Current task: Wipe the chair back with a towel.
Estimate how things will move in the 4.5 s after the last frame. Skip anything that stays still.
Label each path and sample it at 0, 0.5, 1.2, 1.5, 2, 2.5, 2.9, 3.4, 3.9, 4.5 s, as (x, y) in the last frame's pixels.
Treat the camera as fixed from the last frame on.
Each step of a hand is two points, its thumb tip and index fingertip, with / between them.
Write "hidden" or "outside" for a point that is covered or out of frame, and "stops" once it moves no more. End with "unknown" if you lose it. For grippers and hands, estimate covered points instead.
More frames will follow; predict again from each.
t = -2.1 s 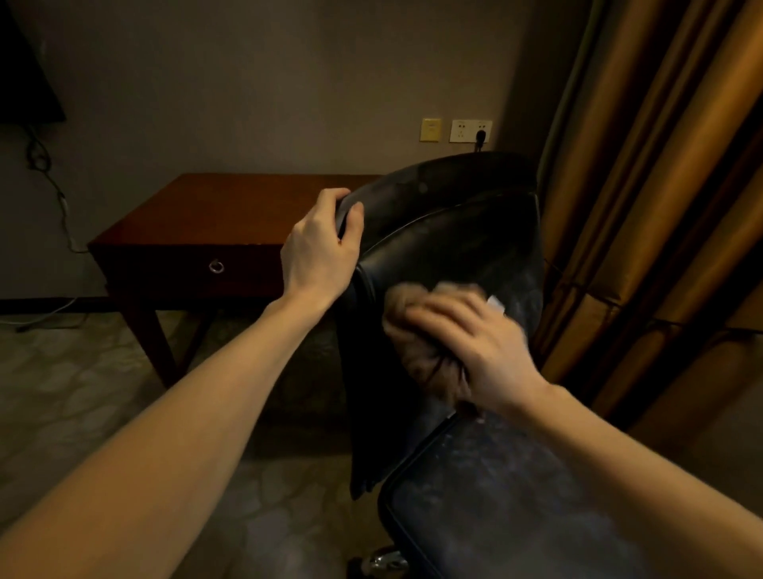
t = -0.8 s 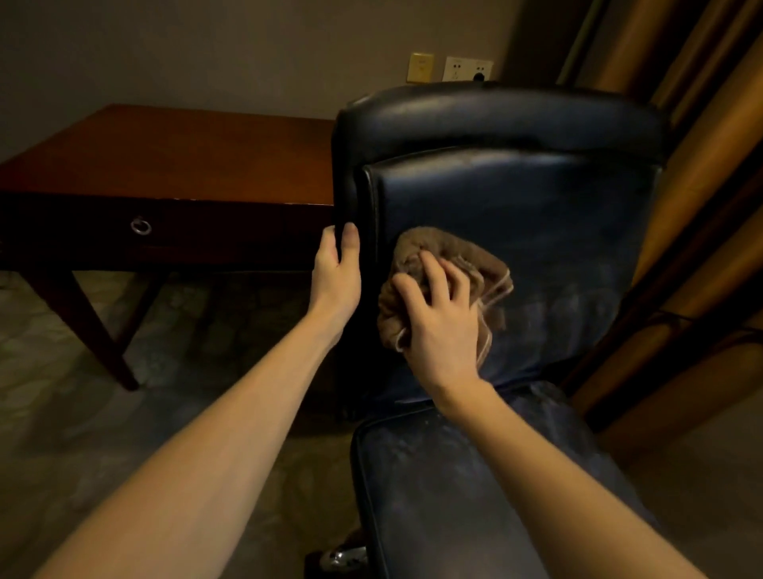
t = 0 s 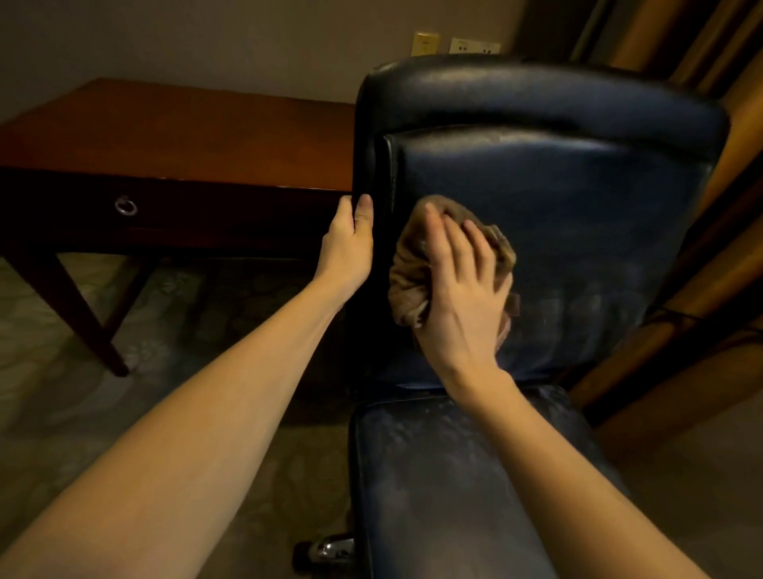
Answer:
brown towel: (444, 263) (426, 396) (410, 339) (409, 384) (391, 406) (545, 257) (498, 264) (494, 382) (521, 287) (565, 298)
black leather swivel chair: (525, 316) (502, 300) (494, 304) (490, 302) (494, 295) (489, 340) (508, 328) (542, 309) (537, 315) (550, 315)
left hand: (364, 191)/(359, 193) (365, 190)/(359, 192) (354, 210)/(354, 207) (356, 213)/(352, 207) (358, 207)/(354, 202) (386, 223)/(341, 204) (428, 234)/(346, 205) (453, 226)/(383, 193) (446, 225)/(377, 193) (461, 222)/(395, 188)
right hand: (413, 280)/(437, 213) (403, 421)/(383, 391) (378, 355)/(384, 320) (386, 402)/(376, 376) (388, 417)/(392, 378) (552, 242)/(589, 214) (470, 284)/(493, 238) (483, 391)/(497, 358) (481, 302)/(496, 264) (542, 302)/(551, 276)

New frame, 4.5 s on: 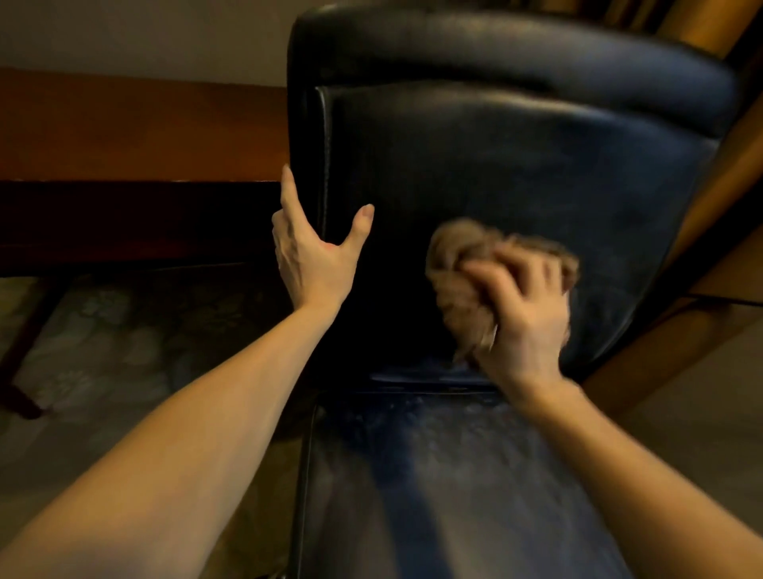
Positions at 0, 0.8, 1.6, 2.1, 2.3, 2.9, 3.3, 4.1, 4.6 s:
brown towel: (489, 284) (459, 389) (442, 283) (421, 332) (419, 345) (419, 392) (394, 392) (398, 377) (408, 394)
black leather swivel chair: (477, 304) (484, 295) (470, 304) (448, 315) (460, 316) stops
left hand: (365, 205)/(283, 170) (379, 202)/(307, 165) (378, 203)/(305, 167) (369, 210)/(304, 174) (371, 211)/(310, 175) (374, 207)/(315, 171) (367, 211)/(300, 175) (378, 208)/(319, 171) (374, 208)/(313, 174)
right hand: (466, 291)/(471, 260) (430, 410)/(424, 383) (409, 298)/(422, 274) (392, 338)/(402, 326) (391, 354)/(397, 341) (389, 397)/(386, 370) (378, 397)/(388, 371) (374, 395)/(370, 366) (361, 388)/(360, 372)

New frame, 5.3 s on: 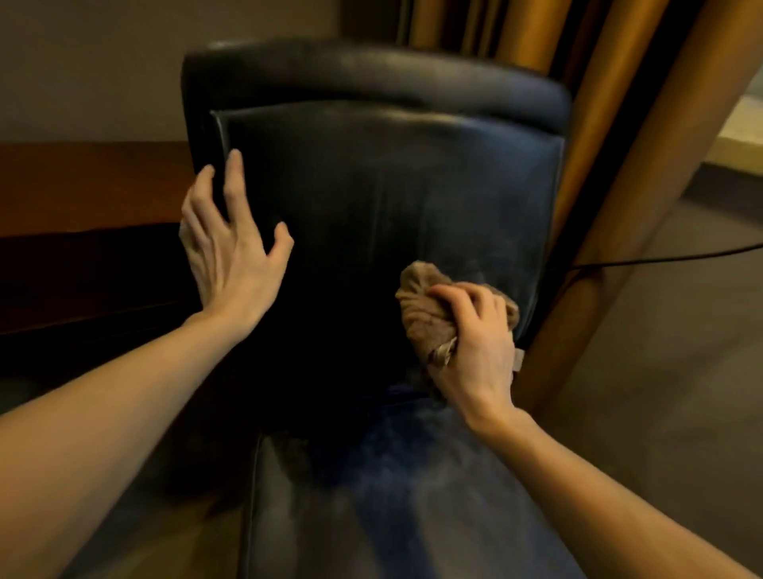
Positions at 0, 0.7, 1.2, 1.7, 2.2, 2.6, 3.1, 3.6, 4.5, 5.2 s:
brown towel: (444, 320) (488, 167) (477, 289) (510, 147) (456, 281) (460, 145) (417, 324) (424, 146) (491, 176) (439, 392)
black leather swivel chair: (381, 322) (410, 285) (415, 288) (420, 282) (414, 278) (415, 271) (413, 272) (409, 288) (410, 306) (417, 300)
left hand: (284, 223)/(232, 155) (411, 211)/(365, 110) (413, 218)/(377, 113) (403, 206)/(377, 111) (379, 187)/(377, 112) (376, 190)/(377, 113) (368, 194)/(370, 121) (356, 188)/(353, 122) (376, 220)/(374, 160) (403, 244)/(393, 184)
right hand: (426, 337)/(435, 291) (449, 206)/(455, 128) (443, 309)/(431, 276) (483, 176)/(490, 93) (433, 311)/(413, 271) (429, 181)/(424, 122) (395, 352)/(380, 314) (400, 170)/(415, 83) (487, 194)/(490, 147) (433, 400)/(421, 376)

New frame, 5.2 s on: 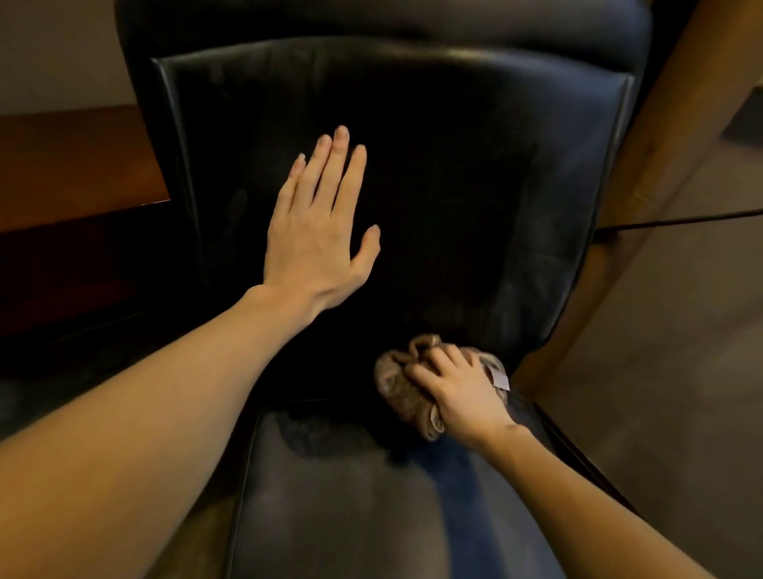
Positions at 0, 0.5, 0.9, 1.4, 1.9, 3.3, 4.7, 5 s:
brown towel: (432, 384) (462, 230) (432, 264) (426, 370) (417, 396) (420, 396) (610, 110) (559, 254)
black leather swivel chair: (393, 293) (384, 300) (384, 295) (388, 296) (387, 295) (388, 304) (429, 270) (419, 275)
left hand: (371, 222)/(350, 142) (344, 221)/(352, 144) (333, 273)/(337, 219) (373, 308)/(336, 223) (376, 315)/(340, 220) (367, 295)/(341, 225) (447, 230)/(410, 82) (439, 230)/(401, 83)
right hand: (425, 394)/(410, 368) (471, 227)/(470, 177) (404, 285)/(405, 247) (409, 387)/(398, 358) (406, 406)/(403, 357) (396, 411)/(398, 374) (576, 155)/(594, 42) (526, 272)/(530, 225)

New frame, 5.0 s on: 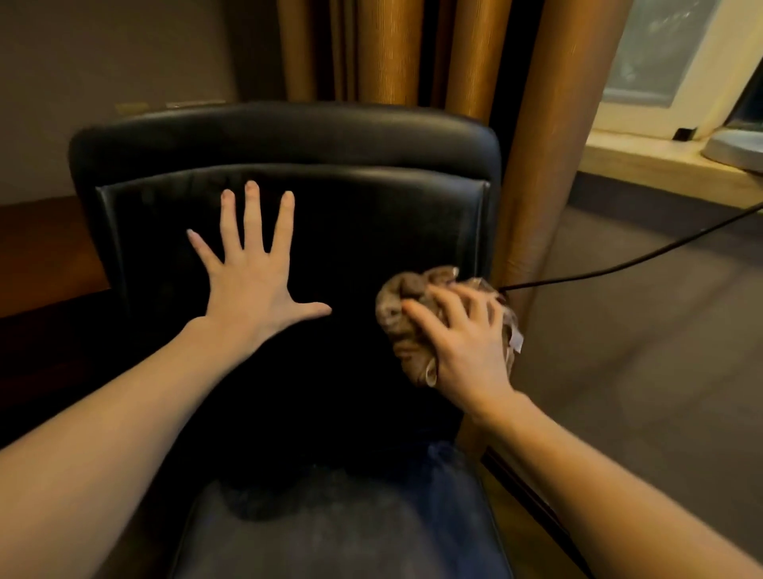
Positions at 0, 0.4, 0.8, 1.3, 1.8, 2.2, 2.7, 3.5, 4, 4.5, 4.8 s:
brown towel: (439, 322) (456, 259) (435, 294) (451, 279) (412, 334) (422, 369) (434, 351) (461, 290) (429, 423) (374, 435) (393, 443)
black leather swivel chair: (316, 352) (310, 353) (309, 350) (312, 354) (306, 349) (306, 357) (304, 352) (305, 354) (310, 356) (305, 347) (295, 353)
left hand: (333, 310)/(285, 195) (331, 310)/(281, 195) (327, 310)/(280, 200) (330, 311)/(277, 196) (327, 312)/(277, 200) (325, 313)/(275, 201) (322, 309)/(277, 203) (323, 310)/(277, 203) (317, 311)/(270, 205) (306, 304)/(260, 208) (297, 302)/(248, 207)
right hand: (414, 340)/(413, 299) (447, 269)/(442, 220) (413, 307)/(414, 267) (436, 292)/(429, 248) (391, 348)/(383, 319) (412, 372)/(393, 351) (424, 354)/(425, 322) (446, 307)/(461, 253) (421, 444)/(448, 405) (365, 426)/(399, 414) (394, 434)/(419, 417)

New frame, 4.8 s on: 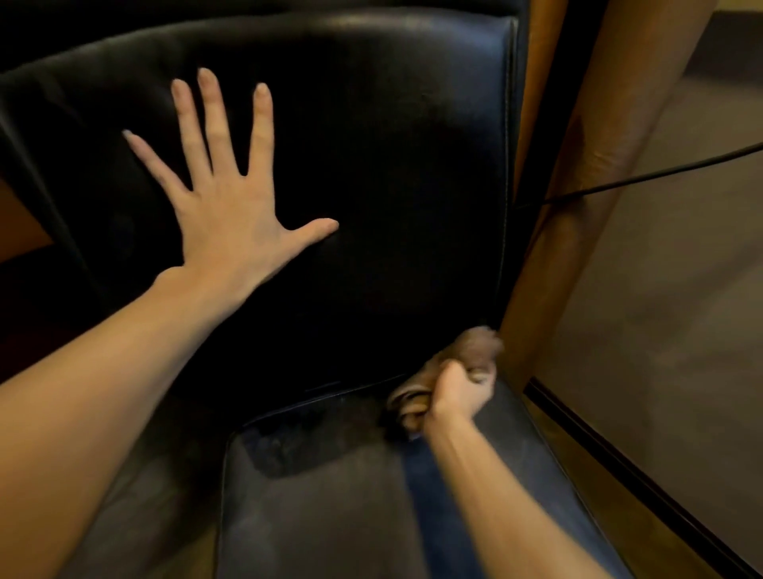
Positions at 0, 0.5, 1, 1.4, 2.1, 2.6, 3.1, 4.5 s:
brown towel: (444, 376) (368, 377) (485, 319) (310, 407) (268, 407) (379, 216) (192, 405) outside
black leather swivel chair: (334, 281) (326, 268) (327, 284) (321, 267) (308, 267) (308, 273) (305, 278) (79, 280)
left hand: (331, 219)/(255, 86) (327, 213)/(252, 87) (336, 221)/(271, 94) (312, 205)/(253, 103) (153, 261)/(109, 247) (41, 202)/(79, 225) outside/(33, 197) outside
right hand: (445, 367)/(471, 348) (366, 363)/(387, 349) (462, 317)/(528, 304) (311, 392)/(336, 364) (273, 394)/(274, 388) (341, 254)/(421, 200) (190, 453)/(163, 385) outside

